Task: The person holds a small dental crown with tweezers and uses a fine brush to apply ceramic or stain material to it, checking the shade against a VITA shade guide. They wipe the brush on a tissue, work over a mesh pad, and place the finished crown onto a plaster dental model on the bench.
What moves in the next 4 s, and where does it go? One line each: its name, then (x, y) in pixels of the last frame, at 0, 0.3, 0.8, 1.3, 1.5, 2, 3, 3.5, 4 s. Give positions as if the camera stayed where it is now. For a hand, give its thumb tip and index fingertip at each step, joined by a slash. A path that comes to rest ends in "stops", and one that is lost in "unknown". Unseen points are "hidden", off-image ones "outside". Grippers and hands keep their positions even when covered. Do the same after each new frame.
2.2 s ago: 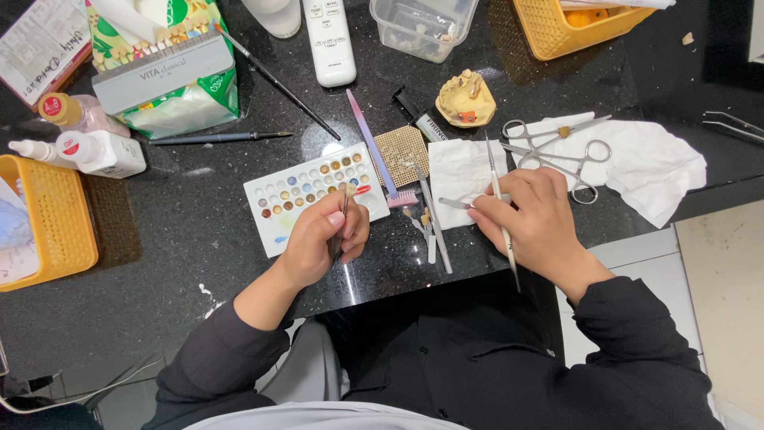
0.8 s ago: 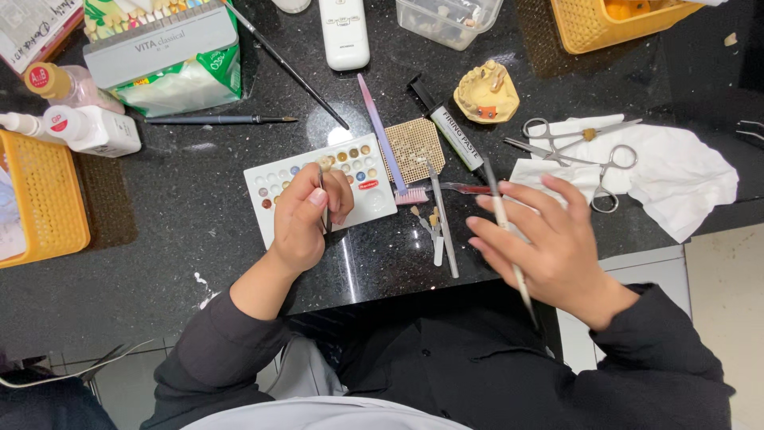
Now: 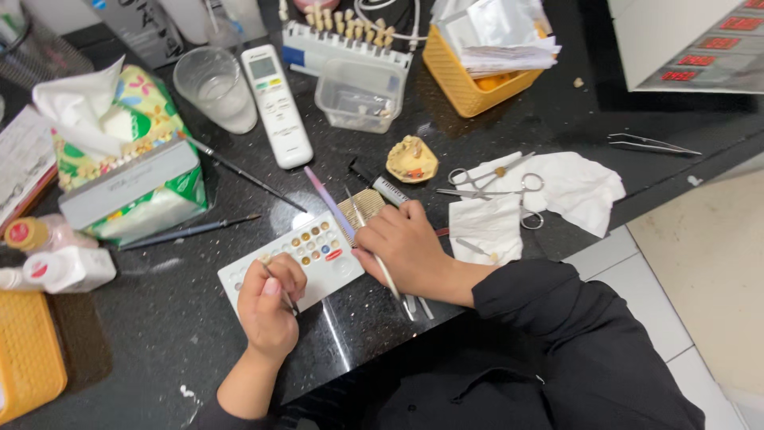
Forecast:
small dental crown: (264, 258) (252, 263) (236, 264) (242, 261) (251, 267) (245, 280) (180, 290) (185, 261) (285, 220)
metal tweezers with wide grip: (284, 293) (277, 297) (264, 299) (270, 297) (276, 300) (271, 308) (229, 308) (238, 283) hidden
white-handled fine brush: (380, 257) (376, 253) (378, 257) (488, 207) (539, 206) (607, 198) hidden hidden (699, 94)
purple-pink nail file: (331, 205) (330, 211) (326, 218) (419, 161) (484, 156) stops
left hand: (274, 283)/(286, 288) (266, 286)/(277, 291) (254, 286)/(264, 290) (259, 284)/(269, 289) (266, 288)/(274, 294) (264, 298)/(271, 305) (213, 295)/(232, 301) (223, 276)/(240, 280) (304, 231)/(311, 235)
right hand: (359, 254)/(364, 246) (360, 252)/(365, 245) (361, 253)/(366, 243) (453, 197)/(460, 194) (510, 189)/(515, 189) (594, 178)/(588, 172) unknown

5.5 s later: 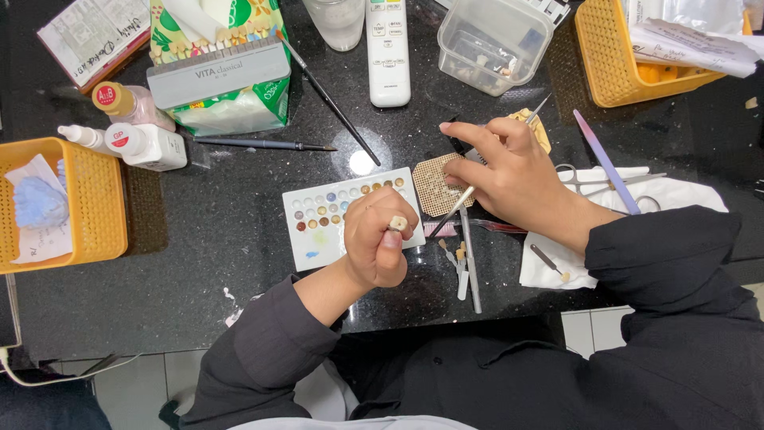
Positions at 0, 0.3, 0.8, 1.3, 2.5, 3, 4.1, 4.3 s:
small dental crown: (399, 222) (398, 217) (411, 204) (448, 165) (414, 202) (394, 200) (420, 219) (420, 221)
curved-tip metal tweezers: (759, 185) (759, 185) (759, 185) (759, 185) (759, 185) hidden (603, 216) (600, 217)
white-handled fine brush: (483, 171) (480, 160) (503, 138) (546, 158) (511, 259) (541, 226) stops
beige honeycomb mesh pad: (442, 184) (440, 166) (437, 141) stops
yellow plaster dental model: (529, 131) (534, 132) (524, 136) (515, 139) stops
left hand: (397, 224)/(401, 225) (395, 222)/(400, 221) (405, 213)/(413, 207) (435, 196)/(439, 180) (425, 200)/(427, 190) (410, 203)/(409, 194) (426, 214)/(430, 202) (425, 215)/(433, 203)
right hand: (449, 181)/(453, 173) (452, 162)/(453, 156) (470, 142)/(480, 122) (521, 143)/(529, 135) (539, 262)/(509, 260) (698, 177)/(703, 159) (633, 232)/(632, 218) (636, 226)/(633, 225)

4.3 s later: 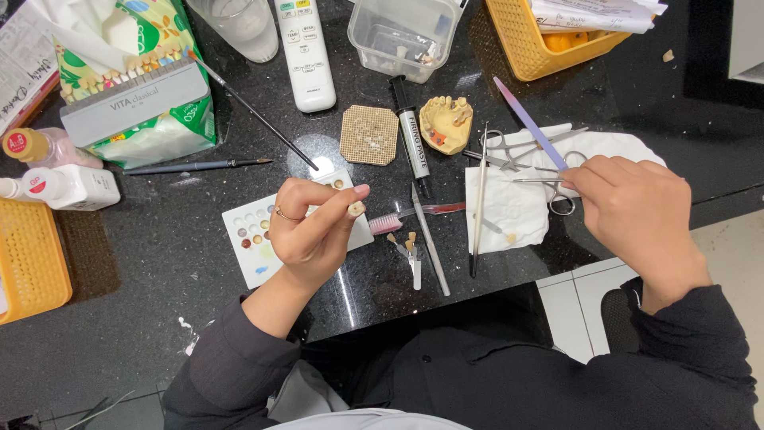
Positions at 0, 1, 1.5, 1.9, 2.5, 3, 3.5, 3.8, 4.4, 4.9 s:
small dental crown: (356, 209) (408, 225) (410, 227) (415, 236) (418, 235) (421, 235) (421, 235) (421, 233) (424, 238) (423, 240)
curved-tip metal tweezers: (547, 180) (552, 170) (481, 224) stops
left hand: (361, 202)/(362, 189) (390, 212)/(389, 196) (392, 218)/(392, 197) (394, 222)/(395, 204) (397, 224)/(396, 206) (400, 224)/(399, 208) (400, 226)/(398, 208) (399, 224)/(399, 206) (409, 229)/(389, 215) (411, 230)/(380, 227)
right hand: (572, 182)/(570, 181) (528, 153)/(525, 150) (509, 207)/(489, 207) (513, 215)/(497, 205) (511, 218)/(493, 201) (512, 217)/(493, 200) (512, 219)/(491, 202) (514, 219)/(492, 201) (520, 220)/(500, 206) (514, 218)/(497, 207)

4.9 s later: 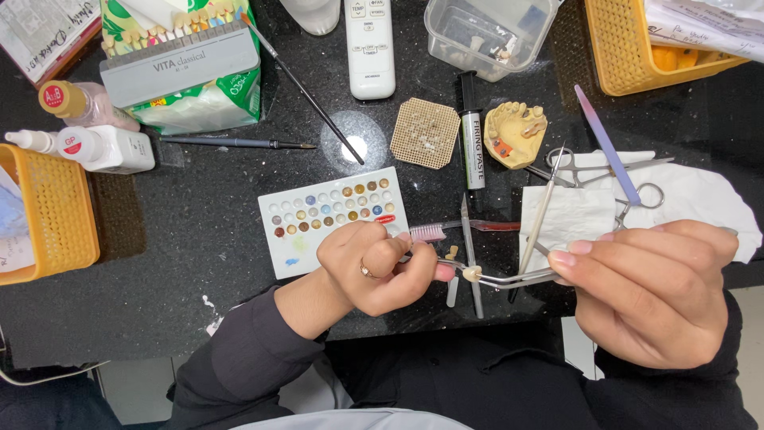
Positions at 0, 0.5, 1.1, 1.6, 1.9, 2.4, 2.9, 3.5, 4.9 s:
small dental crown: (472, 274) (473, 281) (477, 277) (486, 274) (483, 277) (510, 224) (450, 120) (532, 97) (623, 82)
metal tweezers with wide grip: (418, 257) (420, 260) (423, 259) (421, 258) (419, 257) (385, 227) (333, 198) (472, 266) (573, 258)
curved-tip metal tweezers: (544, 276) (544, 281) (548, 278) (556, 275) (554, 277) (577, 222) (506, 124) (595, 107) (701, 106)
left hand: (458, 258)/(427, 252) (461, 268)/(428, 252) (458, 271)/(416, 234) (456, 280)/(406, 233) (457, 278)/(397, 238) (421, 256)/(365, 220) (378, 212)/(327, 194) (478, 267)/(440, 256) (458, 132)/(444, 109)
right hand: (579, 267)/(566, 256) (583, 272)/(567, 261) (592, 268)/(571, 260) (603, 260)/(581, 255) (603, 268)/(585, 266) (593, 208)/(593, 200) (521, 127)/(518, 126) (614, 131)/(612, 111) (714, 141)/(725, 114)

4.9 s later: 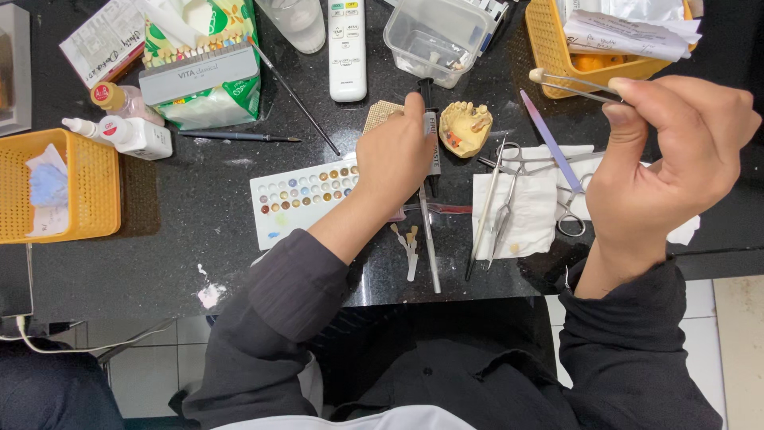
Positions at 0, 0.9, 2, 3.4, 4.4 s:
small dental crown: (537, 75) (552, 72) (572, 52) (504, 72) (508, 64)
curved-tip metal tweezers: (600, 92) (617, 92) (629, 73) (558, 84) (559, 72)
firing paste syringe: (431, 141) (436, 141) (157, 167) (28, 389) outside
left hand: (429, 134)/(413, 113) (429, 100)/(417, 58) (148, 198)/(164, 165) outside outside
right hand: (618, 122)/(618, 97) (631, 118)/(635, 92) (640, 100)/(651, 77) (569, 88)/(573, 84) (581, 102)/(579, 86)

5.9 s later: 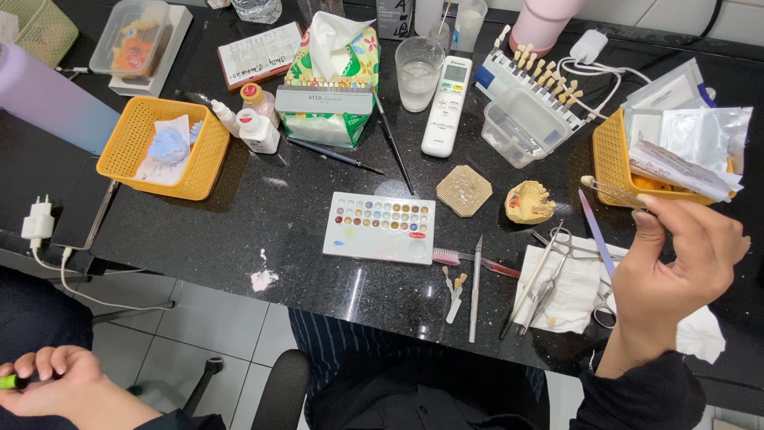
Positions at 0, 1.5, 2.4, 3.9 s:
small dental crown: (587, 180) (578, 208) (566, 214) (566, 216)
curved-tip metal tweezers: (628, 198) (626, 230) (615, 235) (615, 237)
firing paste syringe: (12, 382) (441, 201) (424, 206) (420, 206)
left hand: outside (409, 170)/(414, 199) (376, 154)/(397, 201) (372, 148)/(391, 200)
right hand: (642, 231)/(644, 218) (637, 239)/(639, 231) (626, 242)/(630, 235) (626, 243)/(631, 233)

